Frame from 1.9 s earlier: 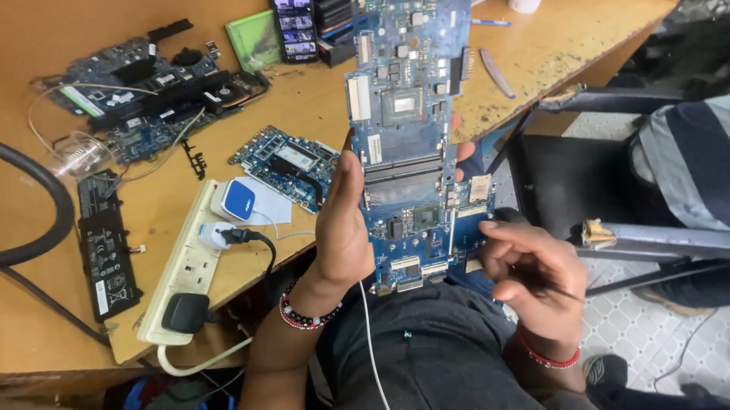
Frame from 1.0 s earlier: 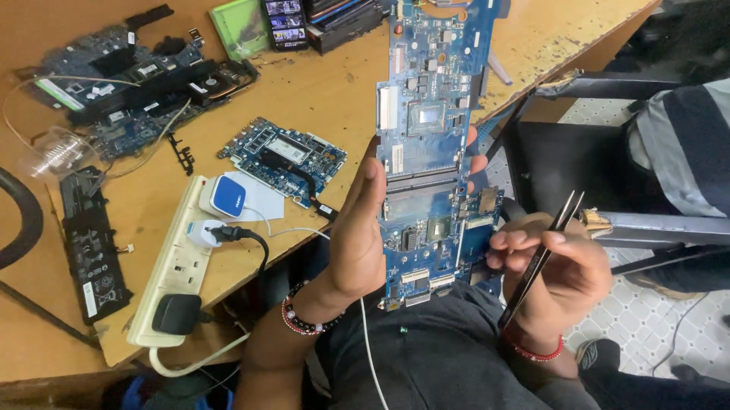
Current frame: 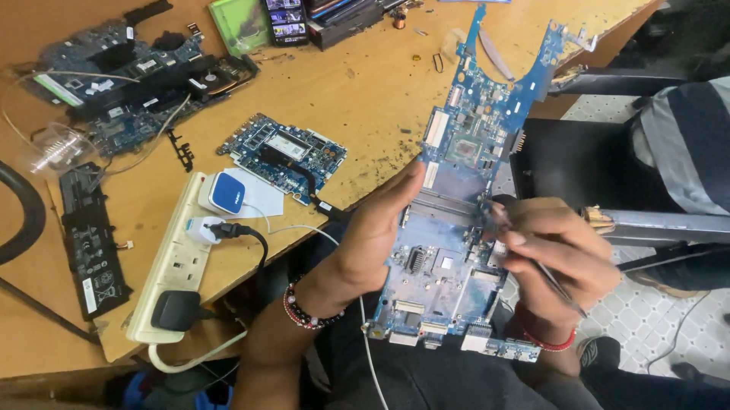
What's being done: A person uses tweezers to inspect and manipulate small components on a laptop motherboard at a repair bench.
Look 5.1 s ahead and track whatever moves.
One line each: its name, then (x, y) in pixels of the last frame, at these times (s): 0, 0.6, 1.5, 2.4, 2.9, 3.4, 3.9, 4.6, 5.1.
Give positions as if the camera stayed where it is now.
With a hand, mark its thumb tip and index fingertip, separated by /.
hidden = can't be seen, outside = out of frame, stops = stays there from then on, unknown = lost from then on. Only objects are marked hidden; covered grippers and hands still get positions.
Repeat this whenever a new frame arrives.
large blue laptop motherboard: (451, 196) (442, 196) (434, 197) (433, 196) (435, 200) (436, 201) (437, 203) (436, 207) (439, 202)
black tweezers: (536, 264) (505, 267) (504, 259) (508, 254) (516, 256) (513, 259) (506, 267) (505, 263) (524, 273)
left hand: (411, 181)/(420, 157) (411, 172)/(455, 170) (393, 189)/(399, 164) (401, 187)/(401, 159) (401, 195)/(403, 167) (402, 196)/(402, 169) (410, 189)/(408, 165) (415, 191)/(416, 160) (409, 191)/(409, 159)
right hand: (505, 259)/(507, 238) (480, 260)/(477, 250) (464, 260)/(474, 240) (476, 243)/(475, 240) (485, 246)/(481, 238) (481, 249)/(479, 243) (472, 252)/(470, 248) (470, 251)/(470, 248) (487, 261)/(489, 252)

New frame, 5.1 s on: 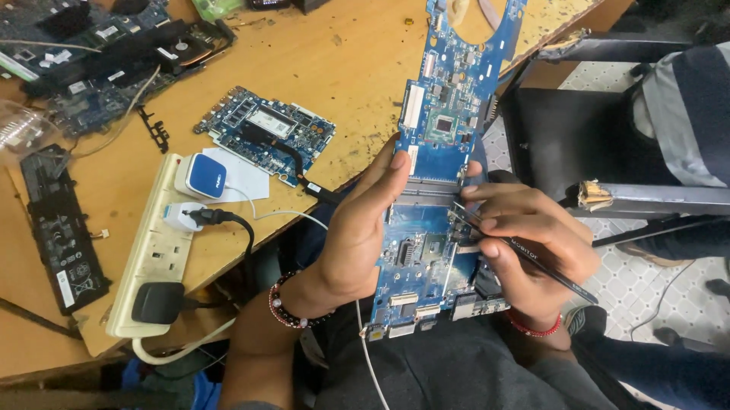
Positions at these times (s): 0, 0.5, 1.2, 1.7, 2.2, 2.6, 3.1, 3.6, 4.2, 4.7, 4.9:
black tweezers: (522, 253) (511, 252) (503, 249) (498, 242) (499, 243) (491, 249) (489, 246) (492, 242) (487, 240) (489, 243) (484, 246)
left hand: (401, 166)/(401, 132) (400, 170)/(399, 135) (398, 172)/(398, 137) (398, 168)/(396, 133) (410, 160)/(443, 136) (411, 167)/(428, 129) (408, 169)/(416, 130) (415, 165)/(451, 143) stops
right hand: (484, 241)/(486, 231) (471, 238)/(471, 231) (465, 238)/(465, 229) (459, 231)/(460, 222) (465, 230)/(462, 224) (456, 244)/(462, 231) (454, 242)/(461, 232) (460, 239)/(463, 226) (455, 236)/(459, 226) stops

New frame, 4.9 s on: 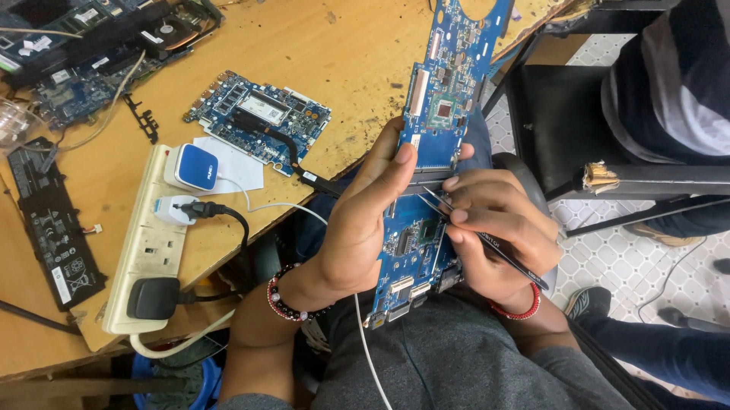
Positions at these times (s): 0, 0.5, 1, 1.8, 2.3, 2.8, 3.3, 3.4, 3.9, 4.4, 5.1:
large blue laptop motherboard: (432, 165) (432, 166) (434, 167) (433, 167) (436, 169) (449, 172) (447, 171) stops
black tweezers: (485, 238) (483, 241) (486, 242) (486, 239) (501, 238) (547, 241) (539, 248) (541, 251) (534, 248) (531, 246) (518, 245)
left hand: (409, 150)/(446, 122) (409, 152)/(447, 128) (412, 150)/(446, 126) (412, 150)/(450, 126) (413, 147)/(437, 113) (406, 155)/(422, 120) (402, 150)/(435, 134) (400, 152)/(418, 118) (397, 161)/(406, 121) (401, 150)/(418, 110) (406, 147)/(429, 108)
right hand: (453, 228)/(455, 220) (454, 227)/(455, 222) (456, 226)/(457, 221) (454, 226)/(458, 221) (474, 229)/(472, 220) (513, 239)/(529, 222) (501, 234)/(507, 226) (503, 236)/(505, 226) (500, 229)/(495, 221) (493, 230)/(490, 221) (473, 234)/(479, 224)

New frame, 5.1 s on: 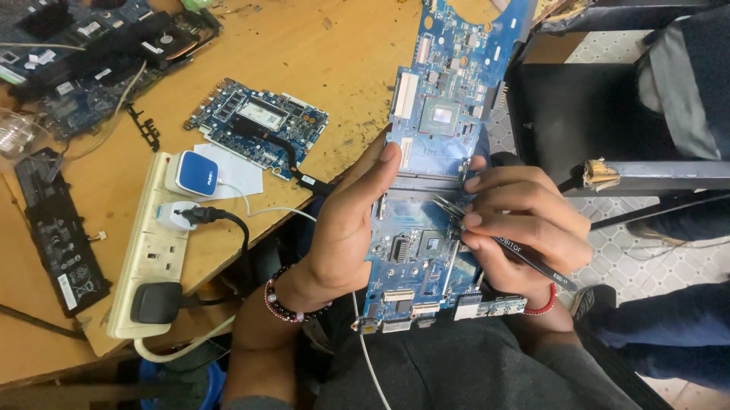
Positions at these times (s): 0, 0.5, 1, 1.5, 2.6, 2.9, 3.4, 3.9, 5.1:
black tweezers: (505, 243) (491, 241) (490, 242) (485, 243) (481, 243) (480, 243) (475, 248) stops
left hand: (393, 149)/(417, 110) (396, 155)/(414, 118) (396, 156)/(419, 117) (396, 148)/(426, 112) stops
right hand: (462, 233)/(468, 223) (448, 241)/(458, 227) (450, 246)/(457, 227) (445, 243)/(450, 226) (443, 246)/(447, 230) (441, 247)/(448, 231) (458, 252)/(443, 235) (460, 244)/(446, 232) (456, 240)/(444, 236)

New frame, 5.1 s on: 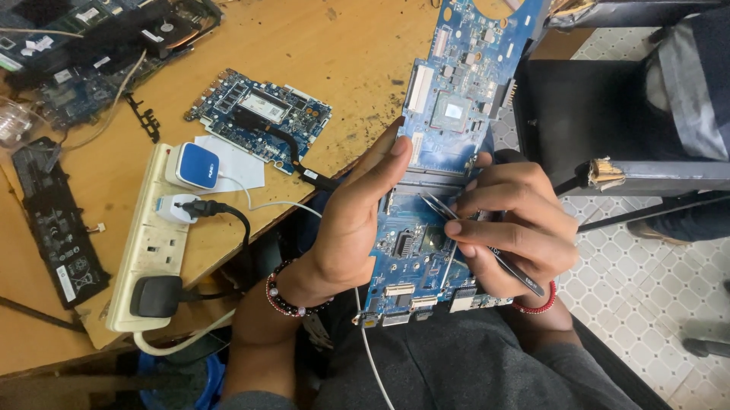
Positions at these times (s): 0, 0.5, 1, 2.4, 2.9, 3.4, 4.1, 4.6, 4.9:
large blue laptop motherboard: (439, 169) (440, 168) (439, 167) (441, 169) (462, 176) (479, 191) (502, 184) (504, 185) (497, 181)
black tweezers: (482, 244) (484, 242) (483, 241) (491, 243) (522, 256) (544, 261) (552, 276) (535, 276) (516, 253)
left hand: (405, 144)/(439, 108) (404, 140)/(443, 109) (402, 149)/(415, 113) (407, 141)/(449, 114) (417, 154)/(455, 106) (416, 188)/(474, 127) (444, 207)/(509, 165) (454, 213)/(518, 177) (453, 203)/(511, 163)
right hand: (464, 238)/(451, 233) (468, 239)/(452, 231) (467, 238)/(450, 231) (474, 234)/(458, 229) (508, 270)/(500, 246) (509, 256)/(516, 245) (520, 273)/(527, 258) (495, 277)/(494, 255) (490, 241)/(515, 235)

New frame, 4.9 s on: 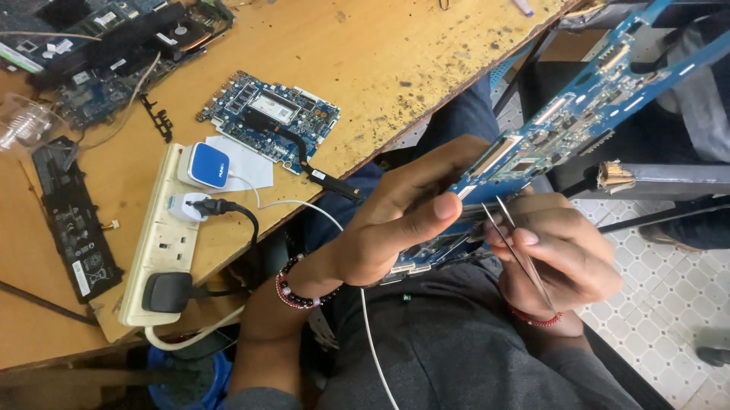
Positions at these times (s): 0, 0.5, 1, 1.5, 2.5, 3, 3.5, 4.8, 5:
large blue laptop motherboard: (502, 180) (500, 186) (498, 184) (499, 184) (487, 177) (492, 183) (493, 185) (499, 193) (507, 195)
black tweezers: (521, 253) (552, 263) (558, 257) (549, 258) (535, 250) (549, 253) (548, 257) (542, 275) (545, 277)
left hand: (457, 202)/(516, 163) (461, 195)/(516, 158) (457, 181)/(505, 162) (459, 181)/(510, 167) (455, 169)/(491, 163) (457, 173)/(495, 164) (454, 177)/(503, 149) (457, 191)/(506, 157) (466, 194)/(527, 173)
right hand: (495, 241)/(520, 236) (514, 254)/(528, 246) (519, 250)/(534, 241) (510, 247)/(526, 244) (498, 238)/(510, 237) (510, 249)/(525, 238) (508, 252)/(518, 241) (516, 277)/(521, 268) (523, 278)/(537, 272)

